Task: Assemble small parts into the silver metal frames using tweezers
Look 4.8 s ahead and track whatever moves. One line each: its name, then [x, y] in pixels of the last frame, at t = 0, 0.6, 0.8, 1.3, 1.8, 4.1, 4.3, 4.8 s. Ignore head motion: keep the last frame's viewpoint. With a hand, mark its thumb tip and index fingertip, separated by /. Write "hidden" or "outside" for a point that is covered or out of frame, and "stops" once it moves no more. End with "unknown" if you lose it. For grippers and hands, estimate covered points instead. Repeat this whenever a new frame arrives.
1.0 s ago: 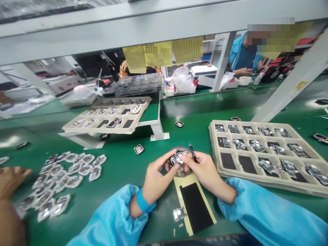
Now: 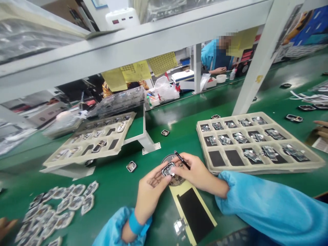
black tweezers: [182, 161] [180, 165] [181, 162] [179, 164] [178, 165] [178, 166] [182, 165] [186, 174]
silver metal frame: [165, 133] [165, 133] [165, 133] [165, 133] [165, 133] hidden [127, 154] [158, 180]
left hand: [171, 176]/[168, 162] [171, 176]/[168, 164] [172, 177]/[169, 164] [171, 174]/[171, 166] [169, 174]/[169, 168] [144, 135]/[142, 133] [137, 155]/[133, 148] [173, 175]/[168, 174]
right hand: [171, 170]/[172, 163] [171, 172]/[170, 166] [172, 171]/[170, 166] [170, 174]/[170, 171] [170, 173]/[168, 162] [171, 174]/[172, 171] [176, 171]/[177, 170] [179, 188]/[181, 181]

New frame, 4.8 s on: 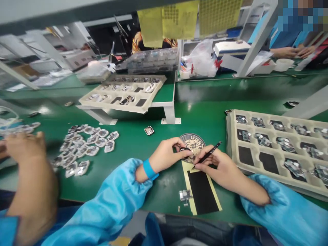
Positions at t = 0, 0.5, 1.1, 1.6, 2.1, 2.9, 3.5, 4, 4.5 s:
black tweezers: [207, 155] [205, 158] [216, 153] [215, 154] [212, 154] [214, 155] [217, 150] [259, 131] [257, 122]
silver metal frame: [185, 150] [178, 152] [182, 155] [183, 156] [182, 156] [183, 154] [184, 151] [183, 153] [179, 152]
left hand: [191, 151]/[186, 149] [187, 149]/[181, 147] [187, 155]/[188, 151] [187, 154]/[188, 151] [187, 155]/[188, 151] [186, 149]/[190, 146] [182, 145]/[186, 142] [188, 152]/[186, 145] [179, 140]/[183, 143]
right hand: [196, 165]/[199, 159] [195, 167]/[195, 163] [201, 157]/[207, 154] [198, 156]/[199, 154] [196, 157]/[198, 155] [197, 160]/[200, 154] [200, 155]/[204, 153] [253, 132]/[251, 131] [241, 128]/[242, 128]

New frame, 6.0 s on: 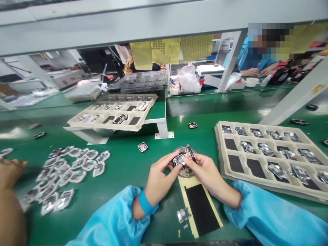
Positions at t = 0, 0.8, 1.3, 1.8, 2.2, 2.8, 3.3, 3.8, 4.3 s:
black tweezers: [192, 153] [189, 159] [194, 161] [191, 158] [189, 153] [192, 158] [189, 156] [193, 158] [194, 165]
small circuit board: [182, 159] [182, 166] [184, 165] [183, 165] [182, 159] [183, 162] [180, 161] [181, 167] hidden
left hand: [180, 165]/[180, 152] [187, 170]/[187, 159] [185, 168]/[185, 161] [185, 167]/[182, 159] [183, 164]/[181, 155] [183, 166]/[182, 157] [183, 165]/[179, 158] [182, 168]/[180, 161] [180, 167]/[184, 161]
right hand: [184, 159]/[183, 161] [184, 167]/[183, 162] [187, 164]/[185, 163] [186, 164]/[185, 164] [185, 161]/[186, 161] [185, 164]/[182, 159] [183, 164]/[187, 165] [189, 160]/[187, 161] [188, 166]/[186, 165]

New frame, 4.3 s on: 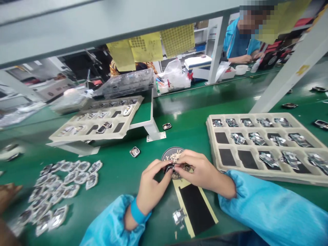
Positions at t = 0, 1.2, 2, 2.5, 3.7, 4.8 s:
left hand: [170, 170]/[174, 163] [170, 173]/[175, 164] [169, 171]/[173, 163] [169, 173]/[174, 163] [168, 172]/[173, 163] [168, 164]/[169, 158]
right hand: [178, 168]/[175, 167] [175, 173]/[173, 171] [175, 171]/[173, 169] [175, 173]/[172, 171] [177, 171]/[173, 171] [178, 167]/[175, 161]

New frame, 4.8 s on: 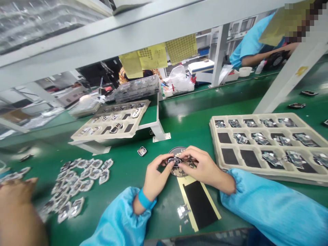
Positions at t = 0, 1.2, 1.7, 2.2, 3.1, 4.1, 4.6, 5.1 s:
black tweezers: [188, 160] [196, 154] [191, 160] [193, 169] [193, 171] [193, 172] [192, 174] [196, 182]
silver metal frame: [165, 128] [165, 128] [138, 133] [172, 172] [174, 190] stops
right hand: [182, 163]/[179, 158] [192, 150]/[191, 162] [184, 168]/[185, 167] [188, 176]/[186, 175] [187, 177]/[185, 176] [187, 180]/[184, 178] [185, 182]/[182, 181] [187, 187]/[179, 186]

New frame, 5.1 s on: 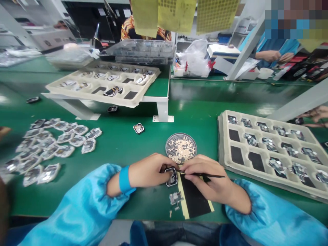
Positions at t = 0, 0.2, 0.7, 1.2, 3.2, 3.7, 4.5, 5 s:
black tweezers: [202, 174] [195, 172] [198, 169] [198, 170] [215, 143] [217, 142] [208, 142] [212, 136]
silver metal frame: [171, 176] [171, 176] [172, 174] [175, 177] hidden hidden [202, 146] [183, 142]
small circuit board: [251, 139] [251, 139] [251, 139] [251, 139] [208, 134] [207, 132] [203, 142] [202, 135]
right hand: [189, 177]/[184, 175] [186, 175]/[181, 173] [187, 177]/[183, 172] [190, 179]/[187, 178] [220, 142]/[214, 132] [218, 138]/[213, 130] [207, 145]/[204, 141] [204, 140]/[201, 137]

